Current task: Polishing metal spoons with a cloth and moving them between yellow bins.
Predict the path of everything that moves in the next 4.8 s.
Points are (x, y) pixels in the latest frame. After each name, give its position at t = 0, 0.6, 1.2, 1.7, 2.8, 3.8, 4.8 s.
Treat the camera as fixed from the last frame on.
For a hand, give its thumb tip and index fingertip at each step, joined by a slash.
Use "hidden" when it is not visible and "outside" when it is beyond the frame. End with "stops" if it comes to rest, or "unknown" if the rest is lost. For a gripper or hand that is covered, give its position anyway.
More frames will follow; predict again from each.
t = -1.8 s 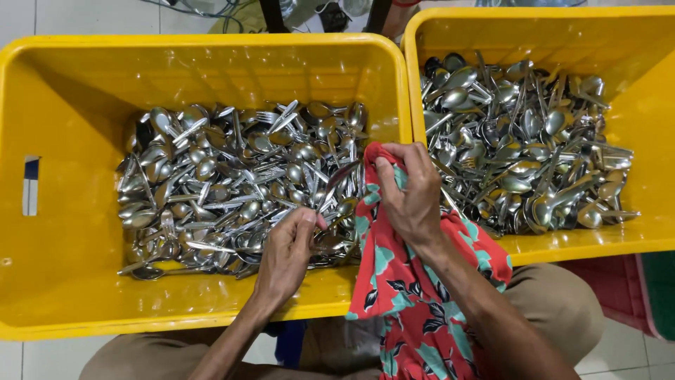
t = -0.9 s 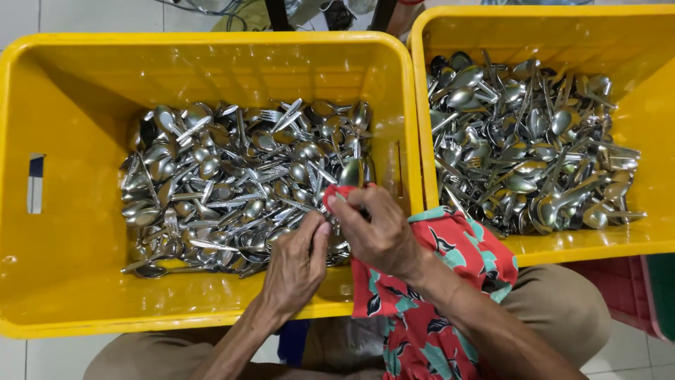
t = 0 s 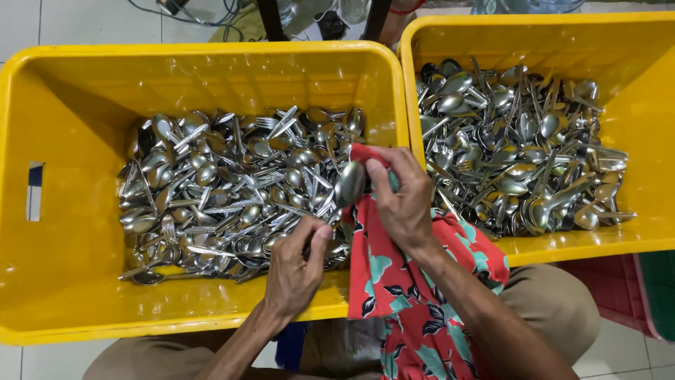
red floral cloth: (420, 277) (429, 279) (421, 281) (425, 282) (407, 282) (415, 282) (411, 278)
long-handled metal spoon: (343, 198) (327, 183) (333, 186) (344, 206) (421, 144) (362, 199) (327, 209)
left hand: (329, 232)/(331, 244) (317, 217)/(325, 231) (324, 218)/(331, 233) (344, 230)/(345, 229) (323, 229)/(333, 223) (345, 226)/(348, 199) (323, 227)/(331, 241)
right hand: (369, 163)/(361, 150) (326, 223)/(321, 214) (354, 209)/(343, 201) (341, 216)/(345, 199) (453, 126)/(438, 121) (365, 180)/(364, 200) (361, 186)/(358, 170)

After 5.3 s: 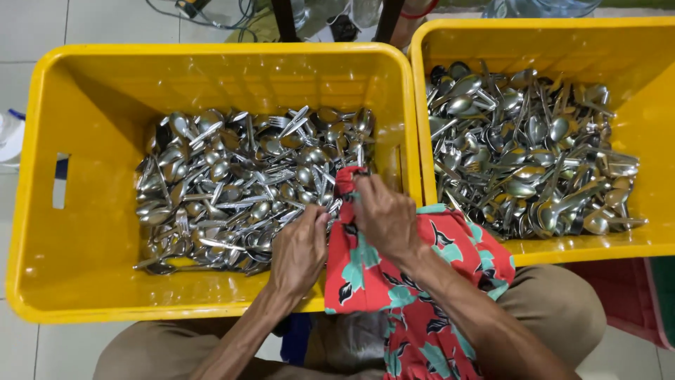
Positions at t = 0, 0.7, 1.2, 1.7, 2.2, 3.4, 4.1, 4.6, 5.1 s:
red floral cloth: (416, 277) (416, 271) (414, 265) (423, 277) (428, 278) (432, 279) (423, 276) (427, 278) (428, 279)
short metal soup spoon: hidden hidden (239, 143) (291, 173) (314, 194) (324, 205) (311, 198) (310, 186) (326, 191)
left hand: (322, 218)/(326, 219) (277, 140)/(278, 143) (241, 164)/(242, 169) (263, 185)/(267, 194) (296, 195)/(294, 211) (317, 198)/(314, 217) (290, 186)/(286, 206) (304, 179)/(304, 187) (322, 208)/(340, 230)
right hand: (362, 196)/(358, 185) (328, 225)/(343, 201) (333, 209)/(335, 199) (371, 187)/(367, 178) (350, 196)/(348, 188) (332, 206)/(337, 206) (354, 209)/(356, 199) (337, 218)/(336, 211) (357, 189)/(361, 179)

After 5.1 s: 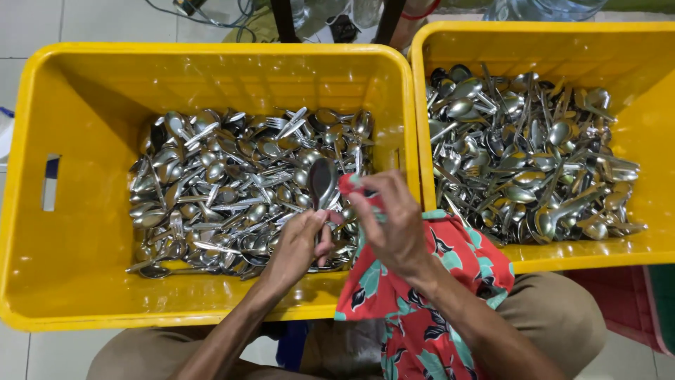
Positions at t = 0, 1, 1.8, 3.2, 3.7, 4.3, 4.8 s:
short metal soup spoon: (321, 194) (337, 209) (310, 186) (350, 197) (347, 214) (336, 183) (311, 193)
left hand: (317, 212)/(335, 235) (330, 228)/(339, 251) (294, 205)/(321, 220) (331, 237)/(339, 218) (323, 222)/(325, 222) (369, 235)/(351, 261) (303, 196)/(320, 196)
right hand: (352, 193)/(356, 183) (354, 188)/(357, 194) (377, 180)/(380, 170) (340, 219)/(337, 212) (368, 195)/(362, 197) (375, 178)/(369, 176) (348, 216)/(339, 212)

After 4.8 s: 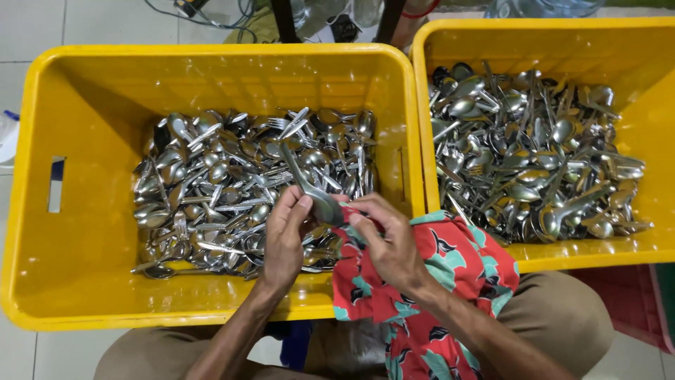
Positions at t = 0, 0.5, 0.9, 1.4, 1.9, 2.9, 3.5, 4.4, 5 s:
red floral cloth: (426, 287) (432, 283) (433, 279) (422, 281) (425, 285) (442, 274) (441, 274) (445, 276) (446, 278)
short metal soup spoon: (314, 194) (337, 227) (332, 231) (327, 199) (333, 205) (298, 201) hidden hidden hidden
left hand: (307, 197)/(323, 197) (328, 229)/(345, 236) (344, 238)/(348, 240) (324, 213)/(320, 189) (326, 219)/(326, 199) (283, 192)/(294, 179) (252, 144)/(256, 136) (260, 149)/(262, 155) (227, 154)/(231, 159)
right hand: (351, 216)/(342, 212) (365, 182)/(363, 175) (339, 212)/(350, 202) (375, 183)/(375, 172) (360, 182)/(361, 183) (315, 275)/(319, 269) (307, 284)/(320, 279) (312, 294)/(324, 286) (314, 289)/(318, 278)

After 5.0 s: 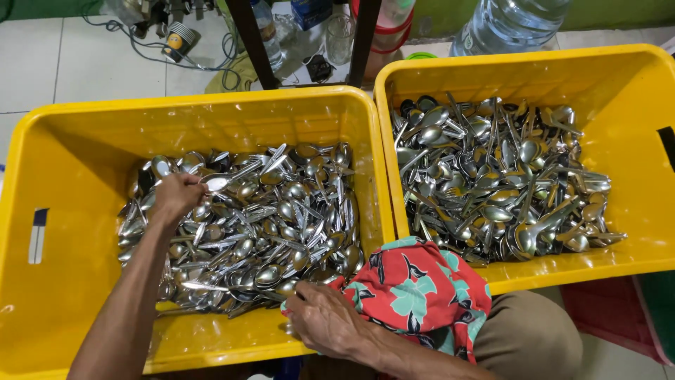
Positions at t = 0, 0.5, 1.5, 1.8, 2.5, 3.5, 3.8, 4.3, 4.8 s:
red floral cloth: (418, 296) (398, 307) (396, 302) (393, 301) (404, 301) (401, 308) (397, 303) (394, 309) (403, 303)
short metal soup spoon: (224, 179) (295, 211) (321, 211) (320, 215) (317, 225) (290, 237) (277, 220) (304, 219) (318, 231)
left hand: (203, 186)/(207, 190) (276, 230)/(275, 229) (305, 238)/(306, 232) (305, 238)/(308, 233) (297, 242)/(303, 238) (266, 233)/(271, 231) (304, 232)/(312, 240) (295, 229)/(307, 260) (305, 246)/(319, 263)
right hand: (289, 316)/(293, 304) (327, 229)/(327, 224) (326, 213)/(322, 211) (319, 219)/(315, 220) (329, 222)/(329, 226) (332, 243)/(332, 240) (314, 242)/(315, 238) (337, 214)/(331, 208) (324, 228)/(324, 229)

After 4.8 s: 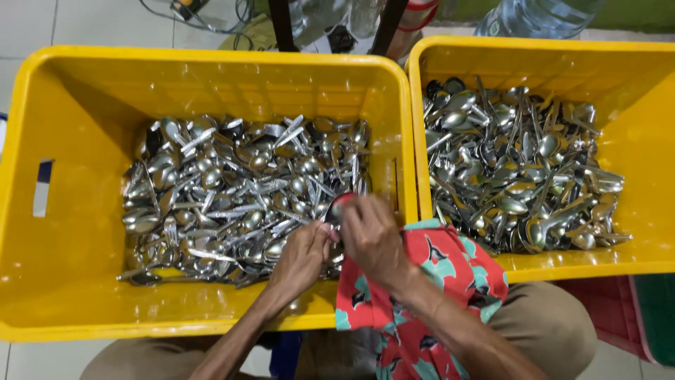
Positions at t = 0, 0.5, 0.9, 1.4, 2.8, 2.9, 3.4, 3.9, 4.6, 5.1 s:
red floral cloth: (422, 291) (422, 298) (413, 291) (420, 292) (411, 290) (406, 284) (421, 287) (410, 283) (421, 293) (417, 293)
short metal soup spoon: (336, 213) (339, 207) (327, 208) (336, 209) (272, 204) (298, 213) (324, 240) (319, 217) (342, 202) (333, 214)
left hand: (323, 228)/(335, 246) (320, 229)/(332, 253) (314, 221)/(327, 233) (334, 232)/(337, 241) (270, 195)/(284, 183) (281, 200)/(301, 189) (316, 220)/(337, 220) (326, 225)/(323, 218) (312, 224)/(314, 193) (318, 233)/(314, 200)
right hand: (344, 211)/(343, 212) (333, 216)/(329, 216) (375, 189)/(367, 184) (341, 212)/(342, 208) (340, 216)/(349, 213) (370, 197)/(367, 191) (332, 226)/(327, 222) (411, 167)/(392, 164) (328, 226)/(331, 223) (361, 196)/(361, 193)

